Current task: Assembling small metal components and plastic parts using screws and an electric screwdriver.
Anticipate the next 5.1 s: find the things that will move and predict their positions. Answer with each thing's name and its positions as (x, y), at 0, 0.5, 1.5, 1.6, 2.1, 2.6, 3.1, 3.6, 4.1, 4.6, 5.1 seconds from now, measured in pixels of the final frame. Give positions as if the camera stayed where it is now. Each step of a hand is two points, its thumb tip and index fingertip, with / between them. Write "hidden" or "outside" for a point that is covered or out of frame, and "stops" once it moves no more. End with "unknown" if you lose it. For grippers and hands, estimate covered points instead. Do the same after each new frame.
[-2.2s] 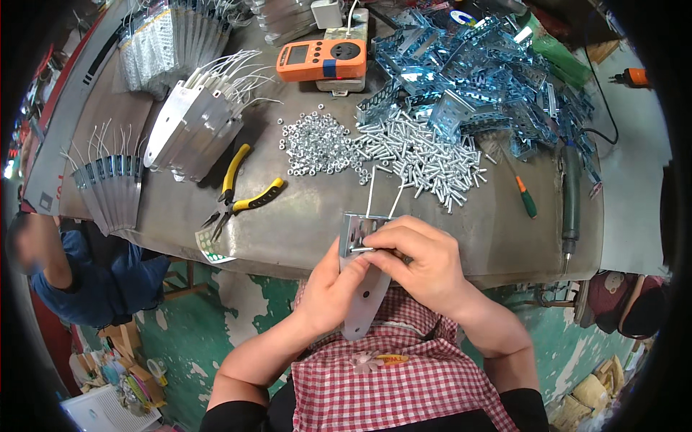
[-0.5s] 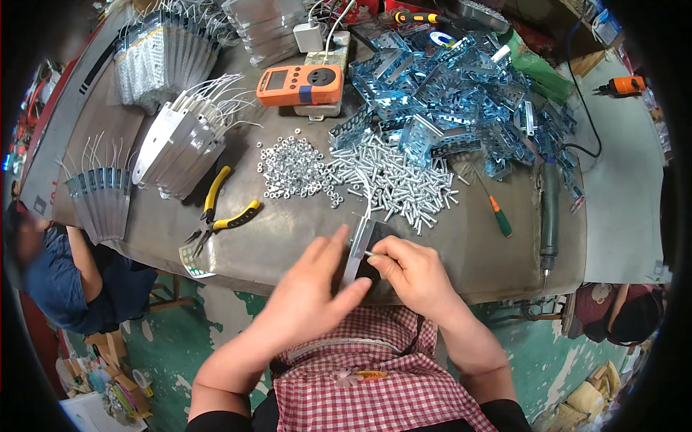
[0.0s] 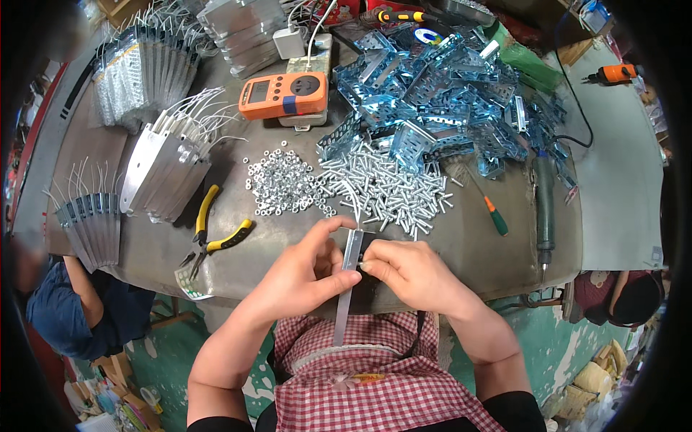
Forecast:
wired metal heating plate with bracket: (347, 281) (354, 283) (340, 297) (339, 296) (349, 293) (347, 291) (357, 288) (349, 293) (356, 290) (354, 290) (362, 289)
dark green electric screwdriver: (545, 208) (545, 208) (545, 208) (545, 208) (545, 208) (541, 206) (526, 232) (514, 246) (492, 258) (484, 259) (483, 256)
silver screw: (361, 265) (368, 266) (343, 274) (342, 276) (356, 274) (369, 272) (381, 270) (367, 274) (379, 269) (375, 270) (380, 271)
left hand: (355, 280)/(350, 227) (361, 278)/(351, 231) (336, 289)/(333, 264) (337, 289)/(335, 265) (345, 287)/(352, 269) (347, 278)/(353, 267) (368, 279)/(372, 265) (354, 283)/(359, 270) (365, 277)/(371, 264) (357, 276)/(367, 263) (369, 285)/(355, 230)
right hand: (369, 269)/(380, 266) (367, 264)/(371, 278) (356, 278)/(357, 268) (354, 283)/(356, 271) (362, 282)/(366, 273) (535, 225)/(553, 202) (520, 288)/(509, 225) (502, 265)/(498, 205) (530, 249)/(513, 220) (523, 251)/(506, 228) (514, 247)/(500, 227)

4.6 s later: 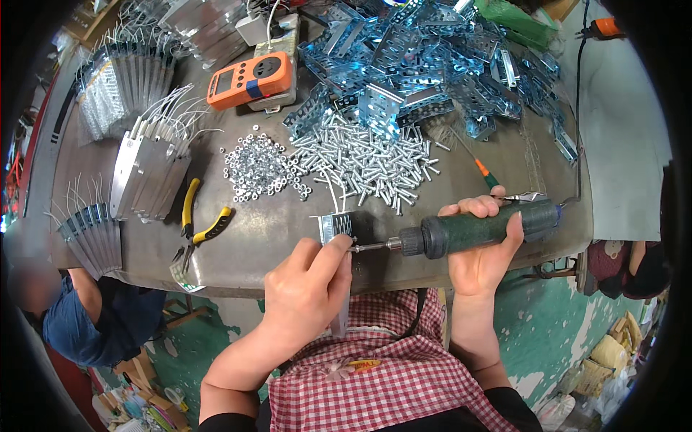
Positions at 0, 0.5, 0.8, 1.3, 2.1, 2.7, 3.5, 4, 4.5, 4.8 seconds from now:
wired metal heating plate with bracket: (339, 271) (347, 270) (351, 267) (365, 270) (359, 270) stops
dark green electric screwdriver: (479, 229) (478, 227) (470, 227) stops
small silver nut: hidden hidden hidden hidden hidden (305, 210) (339, 252) stops
left hand: (336, 256)/(343, 242) (348, 265)/(325, 206) (353, 264)/(342, 211) (366, 264)/(356, 213) (309, 205)/(307, 195) (293, 236)/(305, 213) (327, 260)/(328, 249) (328, 251)/(335, 243) (332, 254)/(334, 248) (338, 261)/(334, 247)
right hand: (523, 218)/(503, 192) (514, 215)/(496, 191) (510, 215)/(495, 194) (508, 214)/(492, 190) (507, 214)/(486, 184) stops

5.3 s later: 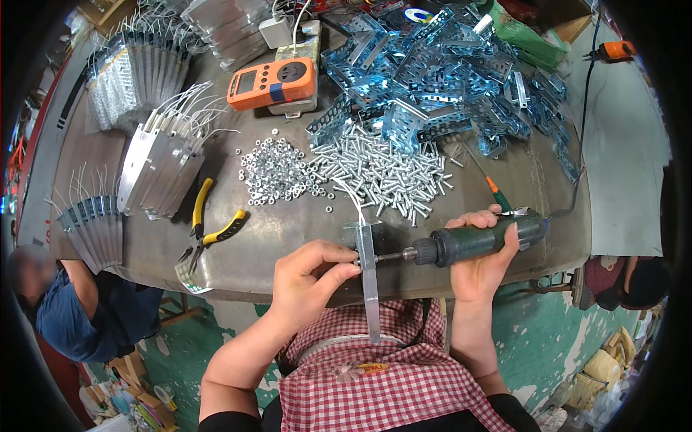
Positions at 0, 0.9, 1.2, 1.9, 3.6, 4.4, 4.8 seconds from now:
wired metal heating plate with bracket: (370, 280) (358, 281) (359, 281) (374, 248) (376, 236) stops
dark green electric screwdriver: (480, 239) (482, 239) (481, 236) (490, 250) (484, 252) (484, 249) (499, 247)
yellow-handled pliers: (204, 233) (204, 233) (204, 233) (204, 233) (213, 223) (339, 246) (356, 237)
left hand: (352, 270)/(348, 259) (352, 271)/(343, 251) (356, 276)/(348, 258) (359, 298)/(370, 277) (251, 242)/(236, 222) (393, 270)/(373, 239) (407, 256)/(389, 235)
right hand: (517, 227)/(498, 207) (508, 229)/(494, 201) (502, 227)/(489, 204) (534, 243)/(518, 207) (518, 242)/(502, 214) (520, 243)/(505, 220) (533, 247)/(521, 217)

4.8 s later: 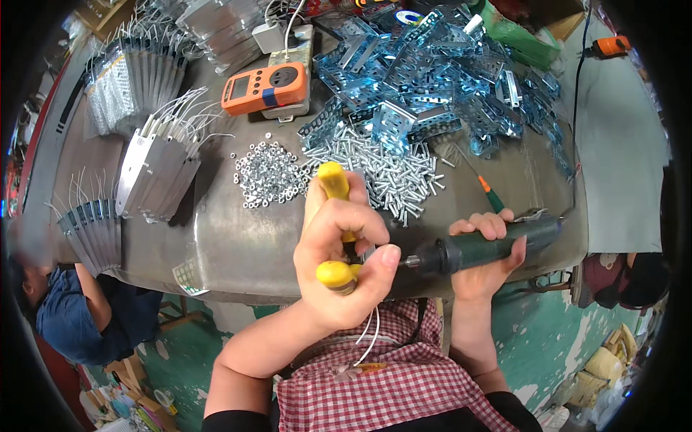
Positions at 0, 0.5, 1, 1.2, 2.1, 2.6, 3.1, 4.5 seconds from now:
wired metal heating plate with bracket: (368, 238) (378, 237) (359, 242) (359, 242) (359, 242) (360, 246) (230, 240) (69, 249)
dark green electric screwdriver: (492, 245) (484, 246) (487, 252) (488, 252) (480, 249) (498, 246) (553, 213) hidden
yellow-handled pliers: (344, 235) (339, 239) (320, 245) (316, 244) (310, 233) (208, 233) stops
left hand: (395, 254)/(377, 234) (383, 255)/(372, 225) (357, 244)/(351, 221) (355, 244)/(350, 221) (329, 239)/(321, 201) (342, 251)/(364, 235) (196, 241)/(243, 209) (80, 230)/(64, 245)
right hand: (527, 245)/(513, 215) (526, 238)/(509, 206) (511, 248)/(496, 218) (509, 247)/(496, 219) (510, 247)/(493, 216) (521, 239)/(501, 210) (549, 199)/(550, 205) (603, 210)/(581, 180)

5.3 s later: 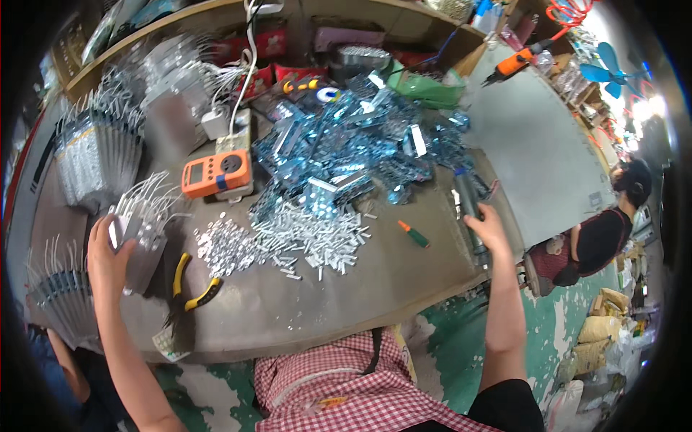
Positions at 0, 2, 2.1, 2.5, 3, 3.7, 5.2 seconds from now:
wired metal heating plate: (121, 232) (275, 321) (272, 320) (284, 333) (334, 286) (342, 351) (267, 343)
blue perforated metal bracket: hidden (308, 314) (305, 314) (296, 307) (339, 277) (337, 317) (247, 309)
left hand: (124, 248)/(109, 218) (312, 325)/(219, 275) (313, 325)/(218, 277) (335, 342)/(222, 294) (322, 309)/(302, 266) (332, 346)/(345, 336) (242, 320)/(270, 312)
right hand: (467, 219)/(477, 204) (309, 333)/(302, 293) (308, 333)/(300, 295) (304, 327)/(298, 296) (341, 292)/(342, 246) (343, 319)/(332, 299) (301, 290)/(301, 282)

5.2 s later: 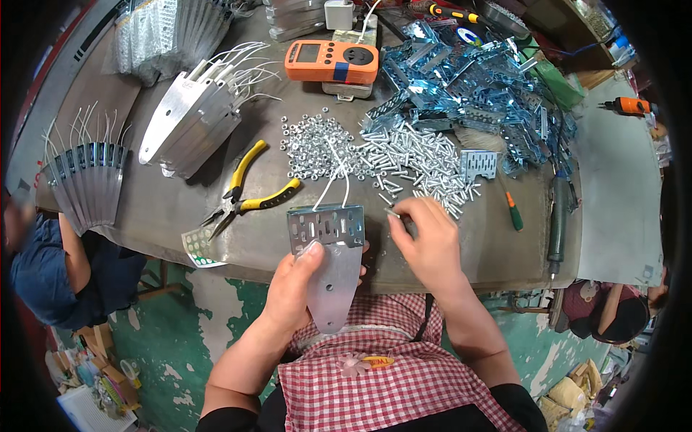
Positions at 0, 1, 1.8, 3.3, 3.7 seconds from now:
wired metal heating plate: (331, 275) (335, 279) (356, 289) (395, 272) (397, 277)
blue perforated metal bracket: (325, 227) (329, 226) (358, 236) (405, 240) (412, 239)
silver screw: hidden (386, 196) (346, 261) (407, 265) (411, 256)
left hand: (318, 241)/(349, 239) (322, 243)/(347, 242) (351, 262)/(358, 242) (406, 278)/(382, 233) (389, 265)/(376, 203)
right hand: (393, 225)/(399, 216) (388, 214)/(397, 203) (367, 271)/(362, 260) (415, 271)/(420, 262) (525, 215)/(533, 211)

